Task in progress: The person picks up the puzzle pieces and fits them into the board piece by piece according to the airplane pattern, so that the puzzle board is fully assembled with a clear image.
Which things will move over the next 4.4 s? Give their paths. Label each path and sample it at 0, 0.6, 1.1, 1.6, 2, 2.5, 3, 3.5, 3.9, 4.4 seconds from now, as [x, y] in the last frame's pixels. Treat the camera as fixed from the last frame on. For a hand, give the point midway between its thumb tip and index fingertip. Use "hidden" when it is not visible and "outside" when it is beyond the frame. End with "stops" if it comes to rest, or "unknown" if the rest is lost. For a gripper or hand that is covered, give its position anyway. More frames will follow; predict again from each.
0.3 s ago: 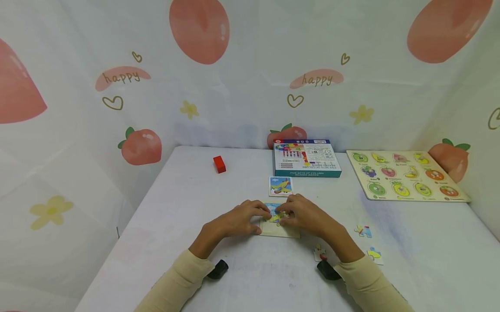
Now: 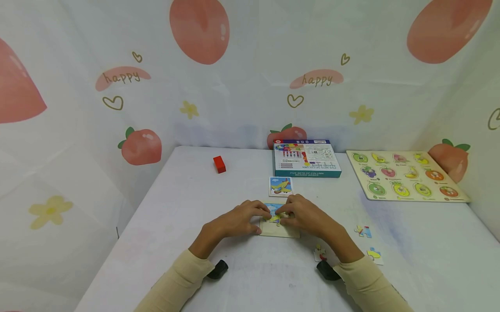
right hand: [276, 221] [277, 222] [279, 218] [280, 218] [305, 215] [341, 224] [364, 234] [366, 236] [368, 236] [363, 232]

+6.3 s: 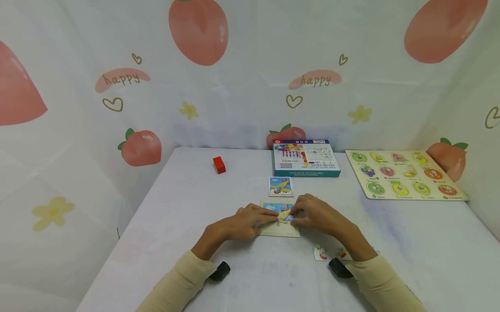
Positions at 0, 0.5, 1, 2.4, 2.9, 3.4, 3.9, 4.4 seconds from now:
right hand: [289, 222] [288, 222] [289, 222] [290, 218] [290, 218] [301, 227] [319, 245] [319, 259]

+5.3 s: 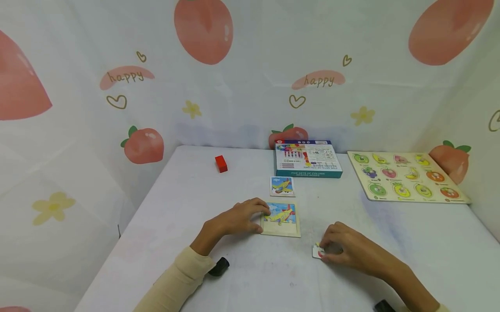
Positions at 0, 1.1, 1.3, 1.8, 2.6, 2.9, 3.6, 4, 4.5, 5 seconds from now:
puzzle piece with red airplane nose: [318, 251] [280, 228] [274, 227] [268, 225] stops
right hand: [318, 259] [281, 233] [276, 232] [270, 230] [269, 230] [268, 230] [272, 228] [281, 222] [305, 227] [334, 246]

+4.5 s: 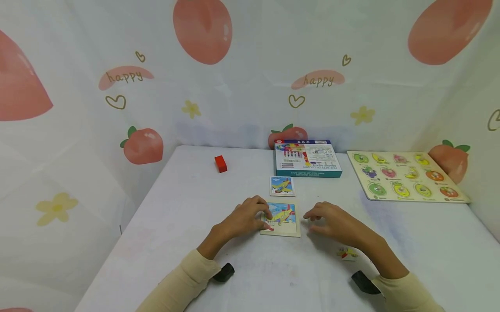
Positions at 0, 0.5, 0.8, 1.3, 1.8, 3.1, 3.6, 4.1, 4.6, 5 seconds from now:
puzzle piece with yellow and red airplane belly: [347, 253] [347, 253] [346, 254] [348, 254] [346, 255] [324, 235] [298, 229] [282, 225] stops
right hand: [305, 227] [333, 246] [346, 255] [351, 261] [349, 262] [327, 241] [302, 235] [286, 231] [283, 231] [280, 231]

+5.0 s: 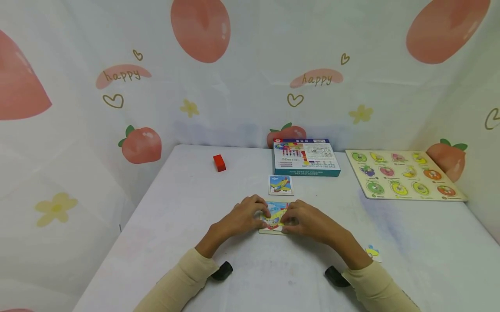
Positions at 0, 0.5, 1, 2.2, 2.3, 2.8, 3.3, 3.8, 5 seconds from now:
right hand: [279, 230] [278, 230] [279, 229] [287, 226] [293, 225] [329, 237] [359, 250] [374, 258] [373, 254]

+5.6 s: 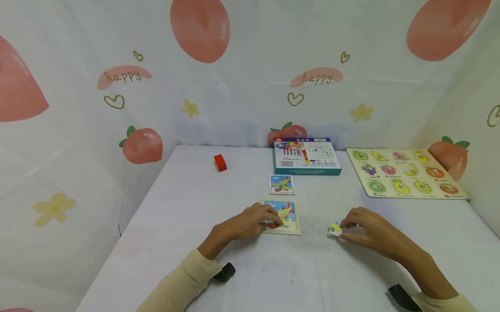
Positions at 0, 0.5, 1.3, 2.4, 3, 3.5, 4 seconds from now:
puzzle piece with yellow airplane wing: [335, 229] [309, 222] [290, 223] stops
right hand: [339, 237] [311, 228] [293, 229] [289, 227] stops

